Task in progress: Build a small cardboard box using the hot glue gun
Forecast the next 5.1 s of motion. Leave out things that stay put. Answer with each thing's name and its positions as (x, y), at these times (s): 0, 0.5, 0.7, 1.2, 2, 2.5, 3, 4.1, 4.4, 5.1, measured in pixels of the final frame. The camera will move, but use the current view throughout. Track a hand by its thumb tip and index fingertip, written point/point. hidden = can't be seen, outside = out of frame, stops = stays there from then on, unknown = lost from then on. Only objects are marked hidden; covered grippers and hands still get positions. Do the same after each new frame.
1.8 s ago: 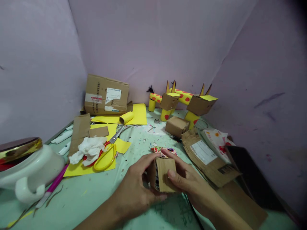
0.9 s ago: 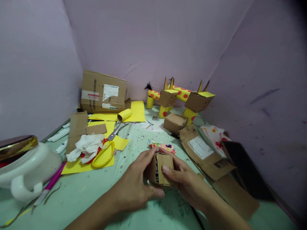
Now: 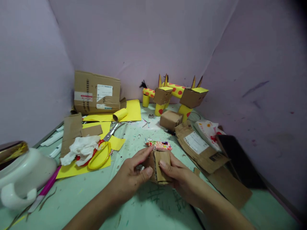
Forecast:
small brown cardboard box: (159, 167) (159, 162) (159, 162) (158, 163) (156, 161) (157, 166) (157, 166) (160, 171) (156, 172) (153, 165)
left hand: (155, 167)/(156, 146) (149, 161)/(150, 143) (150, 162)/(151, 145) (152, 164)/(151, 148) (153, 162)/(150, 148) (153, 169)/(154, 148) (156, 170)/(154, 146) (154, 167)/(157, 151) (154, 164)/(156, 153) (146, 156)/(153, 146)
right hand: (159, 159)/(150, 149) (150, 187)/(162, 135) (149, 186)/(156, 136) (149, 186)/(153, 143) (153, 186)/(158, 139) (158, 160)/(154, 144) (158, 159)/(153, 146) (153, 174)/(153, 151) (154, 175)/(150, 149) (152, 187)/(150, 144)

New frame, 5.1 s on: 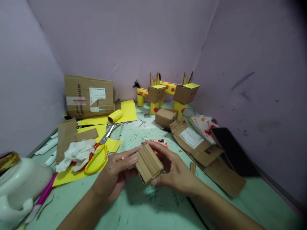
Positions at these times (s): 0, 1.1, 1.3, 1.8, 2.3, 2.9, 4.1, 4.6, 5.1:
left hand: (141, 156)/(147, 145) (141, 155)/(148, 146) (139, 155)/(148, 146) (147, 166)/(151, 148) (146, 164)/(149, 149) (143, 161)/(146, 147) (145, 163)/(151, 152) (148, 168)/(150, 154) (142, 155)/(143, 148)
right hand: (147, 185)/(145, 143) (149, 181)/(146, 145) (148, 181)/(146, 144) (146, 182)/(145, 146) (146, 182)/(144, 144) (153, 185)/(144, 143) (147, 183)/(144, 145) (145, 184)/(144, 145) (150, 165)/(146, 150)

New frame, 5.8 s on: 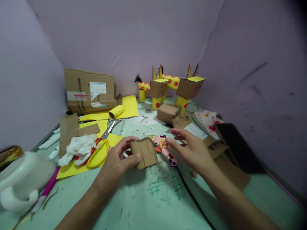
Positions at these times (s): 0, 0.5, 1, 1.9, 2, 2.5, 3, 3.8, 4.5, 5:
small brown cardboard box: (143, 153) (140, 151) (138, 148) (138, 146) (141, 149) (156, 161) (153, 159) (154, 162) (155, 160) (149, 154)
floral patterned hot glue gun: (162, 144) (161, 142) (168, 121) (162, 140) (166, 138) stops
left hand: (143, 153)/(138, 141) (139, 150)/(135, 139) (138, 151)/(134, 137) (139, 154)/(136, 139) (142, 155)/(138, 140) (147, 177)/(156, 159) (154, 175)/(147, 139) (159, 179)/(156, 145) (155, 176)/(149, 137) (150, 158)/(150, 139)
right hand: (163, 139)/(167, 134) (163, 152)/(170, 157) (167, 140)/(167, 137) (166, 140)/(175, 151) (168, 139)/(174, 141) (159, 152)/(149, 143) (155, 154)/(147, 144) (154, 153)/(148, 146) (154, 151)/(147, 148) (150, 160)/(147, 137)

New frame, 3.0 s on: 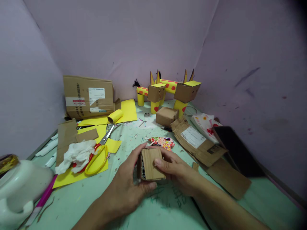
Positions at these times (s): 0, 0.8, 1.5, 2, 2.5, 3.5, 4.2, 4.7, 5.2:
small brown cardboard box: (152, 165) (152, 169) (154, 167) (148, 161) (151, 160) (151, 161) (141, 159) (132, 151) (131, 150)
left hand: (153, 182)/(146, 144) (158, 187)/(155, 151) (154, 184)/(148, 143) (148, 165)/(149, 144) (144, 171)/(152, 144) (143, 174)/(152, 147) (137, 153)/(136, 151) (129, 147)/(129, 144) (130, 146)/(130, 144)
right hand: (154, 160)/(145, 150) (152, 160)/(147, 152) (152, 157)/(146, 153) (148, 167)/(146, 142) (153, 162)/(144, 147) (151, 163)/(146, 145) (165, 140)/(171, 154) (165, 141)/(170, 152) (157, 156)/(157, 152)

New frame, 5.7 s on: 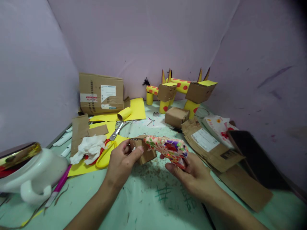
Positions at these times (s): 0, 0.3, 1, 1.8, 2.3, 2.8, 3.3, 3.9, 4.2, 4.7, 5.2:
small brown cardboard box: (143, 149) (143, 150) (144, 150) (143, 150) (143, 148) (149, 153) (156, 157) (167, 166) (166, 167) (167, 169) (167, 171)
floral patterned hot glue gun: (170, 148) (170, 149) (170, 150) (171, 147) (176, 143) (171, 140) (174, 143) stops
left hand: (146, 145)/(142, 142) (146, 145)/(142, 143) (147, 147)/(144, 143) (147, 146)/(143, 143) (144, 145)/(140, 142) (152, 156)/(146, 142) (157, 168)/(152, 142) (165, 182)/(164, 146) (166, 182)/(163, 146) (157, 160)/(162, 147) (162, 171)/(166, 151)
right hand: (165, 163)/(162, 159) (166, 162)/(163, 159) (164, 163)/(162, 163) (167, 162)/(166, 162) (170, 157)/(171, 158) (168, 148)/(174, 154) (178, 145)/(173, 141) (168, 154)/(158, 147) (166, 153)/(160, 148) (165, 152)/(162, 144) (163, 158)/(160, 146)

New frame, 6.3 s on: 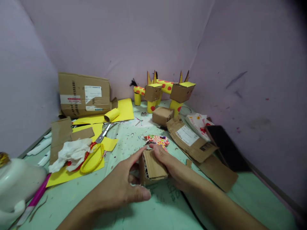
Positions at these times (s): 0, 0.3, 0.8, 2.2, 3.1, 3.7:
small brown cardboard box: (153, 167) (144, 155) (145, 157) (144, 171) (141, 159) (141, 160)
left hand: (153, 188)/(150, 146) (146, 168)/(145, 141) (147, 163)/(147, 144) (143, 164)/(141, 150) (140, 153)/(132, 144) (142, 155)/(133, 147)
right hand: (154, 143)/(144, 149) (150, 167)/(145, 138) (147, 163)/(146, 140) (144, 175)/(136, 156) (136, 179)/(144, 140) (138, 178)/(144, 141)

